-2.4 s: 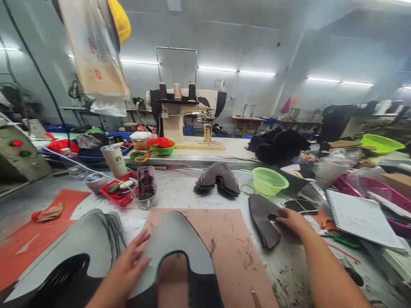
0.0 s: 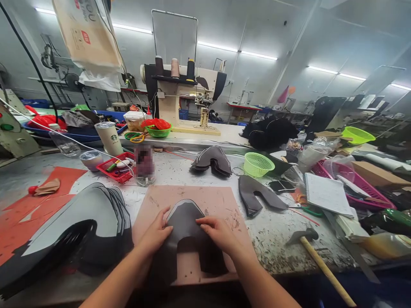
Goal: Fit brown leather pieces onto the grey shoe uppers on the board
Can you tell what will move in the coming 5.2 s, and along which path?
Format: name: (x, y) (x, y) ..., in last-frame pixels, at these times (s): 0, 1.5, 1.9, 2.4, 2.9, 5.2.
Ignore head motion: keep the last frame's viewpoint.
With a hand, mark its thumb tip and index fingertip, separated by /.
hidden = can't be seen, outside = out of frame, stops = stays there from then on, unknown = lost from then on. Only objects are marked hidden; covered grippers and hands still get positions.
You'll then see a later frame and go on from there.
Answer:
brown leather piece: (186, 226) (201, 219) (203, 222) (196, 220) (185, 214) (213, 154)
left hand: (170, 225)/(173, 207) (201, 224)/(198, 206) (204, 250)/(197, 206) (192, 213)/(198, 209) (185, 234)/(189, 218) unknown
right hand: (201, 226)/(194, 221) (220, 249)/(217, 246) (220, 252)/(208, 237) (214, 255)/(201, 251) (191, 217)/(186, 205) (256, 185)/(252, 182)

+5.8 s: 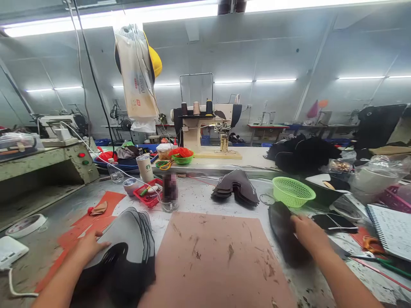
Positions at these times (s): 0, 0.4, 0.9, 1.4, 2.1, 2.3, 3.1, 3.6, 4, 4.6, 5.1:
grey and black shoe upper: (121, 233) (163, 228) (214, 262) (213, 235) hidden hidden hidden hidden hidden hidden hidden
brown leather piece: (284, 224) (290, 227) (240, 262) (212, 266) (213, 254) (213, 253) (231, 261) (231, 260) (220, 245) (213, 251) (197, 257)
left hand: (104, 237)/(102, 238) (147, 231)/(147, 215) (212, 285)/(207, 242) (201, 264)/(201, 243) (200, 254)/(205, 246) (200, 254)/(204, 246) (231, 270)/(226, 239) (231, 276)/(225, 237) (214, 242)/(213, 231) (216, 276)/(206, 243) (225, 289)/(223, 292)
right hand: (300, 227)/(291, 226) (300, 237)/(289, 226) (275, 304)/(241, 284) (230, 270)/(219, 257) (228, 262)/(220, 250) (229, 263)/(220, 250) outside/(248, 304) outside/(234, 302) outside/(243, 296) outside/(228, 281) (233, 301)/(228, 292)

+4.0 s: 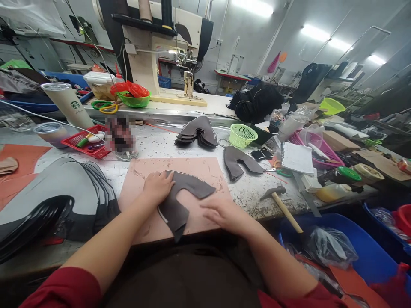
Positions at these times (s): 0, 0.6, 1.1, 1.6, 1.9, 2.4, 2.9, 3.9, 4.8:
brown leather piece: (179, 183) (172, 189) (156, 196) (158, 194) (158, 193) (160, 192) (163, 193) stops
left hand: (173, 182)/(172, 174) (175, 204)/(166, 184) (183, 209)/(181, 212) (188, 211)/(181, 213) (190, 211)/(180, 213) (188, 213)/(181, 215) (191, 217)/(183, 218) (193, 214)/(184, 216) (190, 213)/(185, 215)
right hand: (203, 216)/(196, 209) (189, 219)/(185, 204) (189, 213)/(185, 210) (188, 217)/(186, 212) (189, 215)/(189, 215) (191, 219)/(197, 215) (193, 225)/(198, 217) (220, 205)/(212, 202) (216, 205)/(214, 210)

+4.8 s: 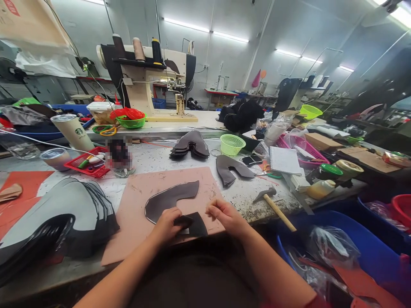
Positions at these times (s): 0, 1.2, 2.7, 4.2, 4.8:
left hand: (186, 222)/(181, 224) (189, 229)/(186, 228) (184, 219)/(183, 231) (182, 222)/(184, 226) (186, 221)/(188, 225)
right hand: (206, 210)/(205, 215) (192, 231)/(198, 234) (202, 201)/(207, 203) (188, 222)/(182, 211) (193, 223)/(196, 227)

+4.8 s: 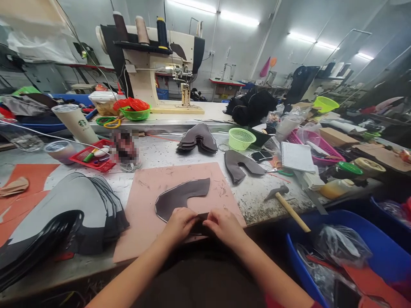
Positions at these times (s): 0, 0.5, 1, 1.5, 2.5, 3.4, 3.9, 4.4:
left hand: (197, 218)/(199, 222) (195, 215)/(196, 219) (192, 216)/(195, 215) (200, 252)/(198, 219) (211, 239)/(208, 205) (217, 247)/(218, 208) (223, 242)/(218, 208) (223, 246)/(220, 209)
right hand: (206, 221)/(209, 225) (214, 211)/(208, 212) (209, 212)/(208, 218) (200, 220)/(204, 221) (215, 204)/(216, 201) (220, 202)/(218, 198) (220, 203)/(219, 202) (224, 204)/(226, 203)

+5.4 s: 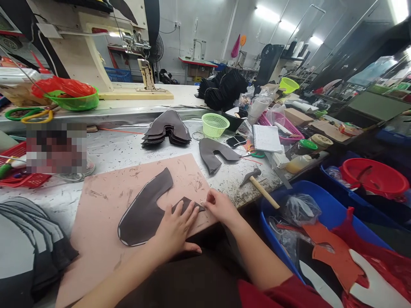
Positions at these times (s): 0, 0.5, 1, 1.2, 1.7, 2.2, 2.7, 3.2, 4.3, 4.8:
brown leather piece: (140, 218) (141, 219) (136, 218) (136, 218) (137, 219) (133, 220) (149, 213) (147, 227) (131, 219) (153, 117)
left hand: (202, 251)/(200, 209) (209, 251)/(205, 206) (176, 221)/(184, 213) (178, 222)/(189, 211) (180, 221)/(189, 211) (173, 224)/(169, 205) (157, 226)/(149, 203) (154, 244)/(132, 215) outside unknown
right hand: (207, 203)/(208, 204) (210, 205)/(208, 206) (204, 215)/(195, 207) (199, 219)/(193, 214) (196, 221)/(191, 212) (174, 227)/(166, 211) (165, 215)/(168, 205) (140, 209)/(143, 191) (162, 206)/(159, 195) (172, 122)/(172, 123)

